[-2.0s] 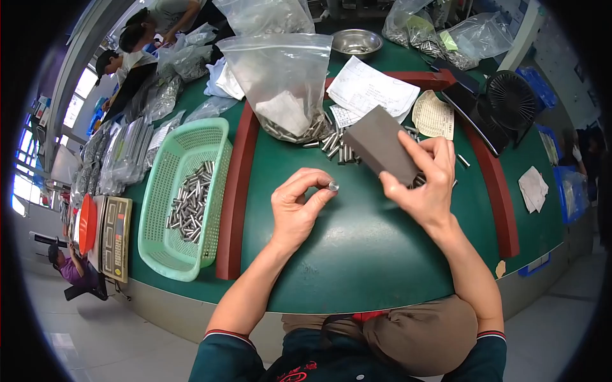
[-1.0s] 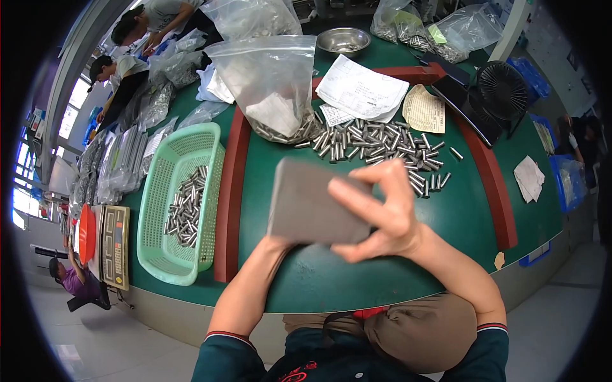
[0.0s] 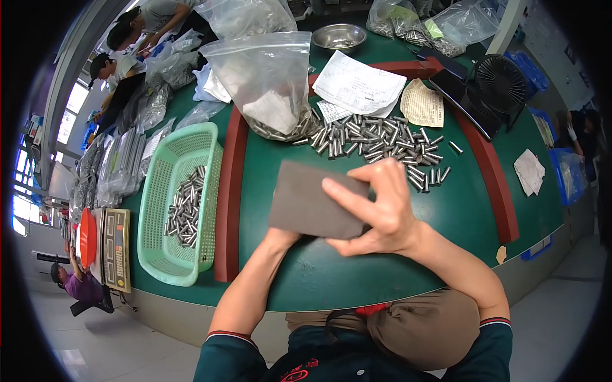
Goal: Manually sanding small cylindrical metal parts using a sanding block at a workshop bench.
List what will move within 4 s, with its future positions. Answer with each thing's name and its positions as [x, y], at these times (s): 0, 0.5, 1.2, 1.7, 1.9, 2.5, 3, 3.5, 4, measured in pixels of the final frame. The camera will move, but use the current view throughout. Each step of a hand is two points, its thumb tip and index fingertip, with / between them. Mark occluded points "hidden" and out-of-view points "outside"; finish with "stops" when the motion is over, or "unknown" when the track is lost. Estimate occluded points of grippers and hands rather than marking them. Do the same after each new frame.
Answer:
gray-brown sanding block: [319, 201] [361, 135] [370, 125] [342, 149] [322, 197] [385, 125] [384, 127] [378, 131] [338, 169]
small cylindrical metal pin: [329, 191] [327, 188] [333, 191] [335, 197] [331, 194] [318, 183] [317, 185] [319, 186] [329, 204]
left hand: [315, 189]/[315, 184] [324, 190]/[325, 189] [329, 193]/[333, 190] [331, 200]/[333, 197] [324, 188]/[323, 174] [310, 183]/[321, 178] [306, 186]/[324, 179] [311, 186]/[325, 176] [324, 197]/[335, 191]
right hand: [338, 232]/[324, 183] [365, 171]/[380, 124] [373, 158]/[389, 117] [354, 181]/[360, 132] [343, 227]/[328, 180] [384, 156]/[403, 116] [385, 156]/[401, 116] [381, 163]/[395, 120] [349, 204]/[350, 153]

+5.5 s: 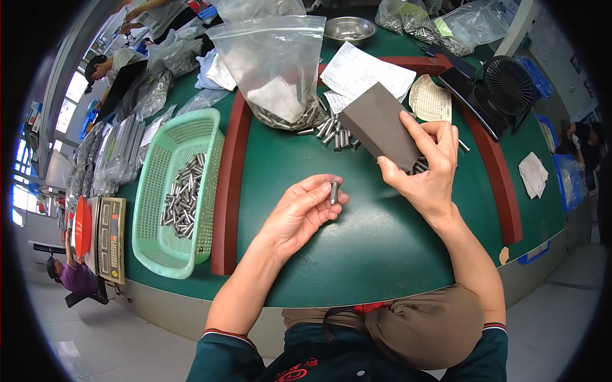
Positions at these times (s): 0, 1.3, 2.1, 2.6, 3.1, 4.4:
gray-brown sanding block: [381, 128] [415, 108] [435, 99] [434, 100] [430, 104] [395, 126]
small cylindrical metal pin: [334, 192] [277, 151] hidden hidden hidden hidden
small cylindrical metal pin: hidden hidden hidden [322, 147] [313, 177] [307, 167]
left hand: [324, 183]/[336, 180] [260, 161]/[276, 149] [352, 156]/[344, 146] [313, 149]/[311, 143] [307, 179]/[307, 174] [301, 171]/[317, 165]
right hand: [390, 161]/[402, 114] [411, 141]/[434, 103] [431, 127]/[456, 96] [428, 128]/[454, 96] [427, 131]/[449, 98] [398, 161]/[412, 115]

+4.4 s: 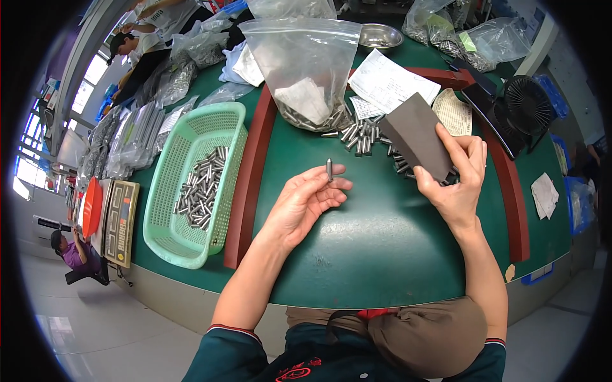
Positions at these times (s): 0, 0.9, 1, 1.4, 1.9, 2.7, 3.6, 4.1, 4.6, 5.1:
gray-brown sanding block: [418, 138] [378, 168] [375, 165] [375, 167] [394, 158] [372, 163] [403, 146] [376, 160] [375, 159] [376, 146]
small cylindrical metal pin: [329, 170] hidden hidden hidden [351, 177] hidden [355, 179] [365, 192] [363, 189] [371, 198]
left hand: [323, 173]/[338, 169] [339, 182]/[349, 195] [341, 180]/[350, 196] [352, 189]/[361, 196] [339, 180]/[354, 188] [354, 190]/[359, 209] [346, 186]/[358, 194] [353, 186]/[363, 203] [355, 187]/[363, 201] [362, 196]/[368, 206]
right hand: [418, 172]/[435, 128] [381, 203]/[387, 154] [382, 203]/[388, 154] [381, 197]/[387, 150] [395, 196]/[407, 145] [380, 204]/[389, 155] [403, 182]/[419, 134] [380, 198]/[389, 149] [384, 198]/[391, 150] [382, 186]/[394, 137]

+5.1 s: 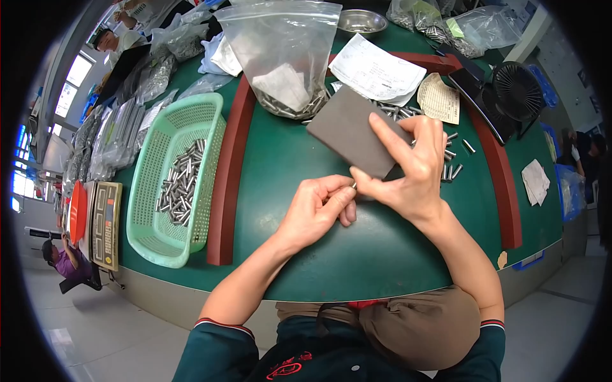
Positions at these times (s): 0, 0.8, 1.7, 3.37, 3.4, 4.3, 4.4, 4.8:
gray-brown sanding block: [357, 132] [369, 150] [358, 131] [399, 121] [399, 122] [375, 152] [375, 153] [381, 146]
small cylindrical metal pin: [354, 186] [330, 169] [352, 184] [334, 171] [333, 171] [336, 176] [335, 176] [320, 170]
left hand: [344, 185]/[352, 194] [325, 170]/[338, 184] [343, 183]/[352, 195] [332, 182]/[331, 176] [333, 183]/[329, 177] [331, 188]/[324, 180] [330, 186]/[323, 177] [325, 175]/[318, 164]
right hand: [365, 173]/[376, 122] [375, 188]/[381, 135] [372, 171]/[381, 118] [401, 155]/[419, 112] [403, 154]/[420, 111] [382, 185]/[386, 140] [382, 185]/[386, 141] [386, 176]/[394, 135]

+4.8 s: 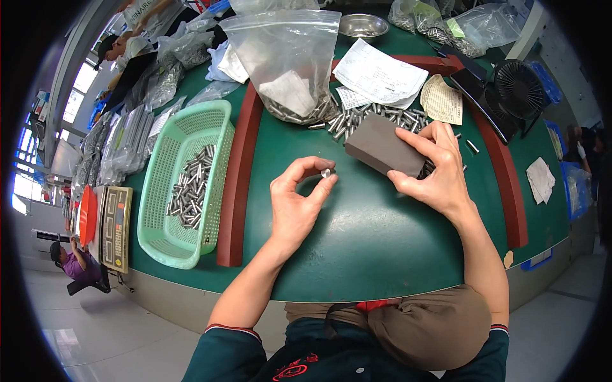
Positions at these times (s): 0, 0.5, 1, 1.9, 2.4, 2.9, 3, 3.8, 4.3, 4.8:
gray-brown sanding block: [386, 148] [386, 146] [387, 145] [366, 155] [358, 153] [383, 129] [381, 130] [340, 179] [339, 182] [372, 140]
small cylindrical metal pin: [327, 173] [330, 179] [332, 178] [338, 180] [335, 179] [339, 183] [341, 180] hidden hidden [335, 177]
left hand: [332, 178]/[325, 166] [331, 183]/[324, 178] [332, 187]/[327, 179] [337, 186]/[337, 176] [333, 183]/[334, 175] [342, 187]/[337, 184] [342, 185]/[338, 181] [336, 183]/[334, 173] [342, 186]/[336, 176] [340, 188]/[335, 175]
right hand: [392, 177]/[399, 137] [393, 173]/[401, 132] [394, 173]/[402, 132] [373, 198]/[376, 144] [363, 195]/[368, 145] [380, 166]/[395, 122] [384, 165]/[400, 121] [361, 201]/[363, 151] [361, 206]/[359, 154] [375, 180]/[387, 131]

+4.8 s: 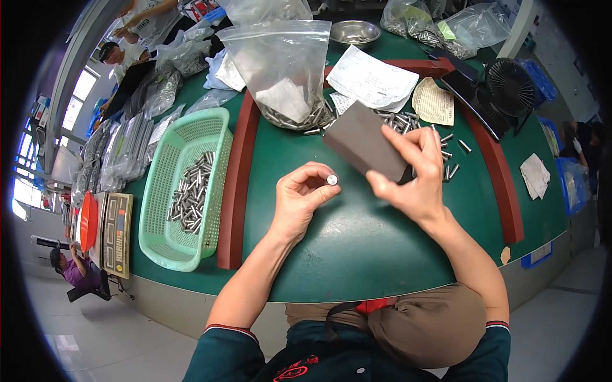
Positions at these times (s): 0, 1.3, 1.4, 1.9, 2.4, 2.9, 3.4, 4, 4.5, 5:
gray-brown sanding block: [366, 143] [331, 194] [358, 147] [355, 151] [373, 135] [329, 198] [375, 130] [354, 156] [365, 137] [367, 137]
small cylindrical metal pin: [332, 180] [348, 188] [350, 189] [348, 188] [345, 185] [345, 187] [344, 189] [345, 188] [345, 188] [340, 188]
left hand: [336, 190]/[331, 178] [336, 190]/[338, 186] [342, 194]/[342, 190] [342, 192]/[344, 189] [340, 192]/[345, 185] [333, 194]/[333, 176] [345, 192]/[350, 198] [331, 189]/[337, 182] [334, 191]/[341, 188] [333, 189]/[345, 194]
right hand: [370, 181]/[381, 134] [353, 210]/[354, 161] [364, 186]/[373, 138] [369, 186]/[374, 136] [377, 167]/[394, 124] [354, 210]/[350, 161] [377, 170]/[394, 122] [365, 198]/[369, 146] [365, 179]/[377, 130] [372, 175]/[386, 125]

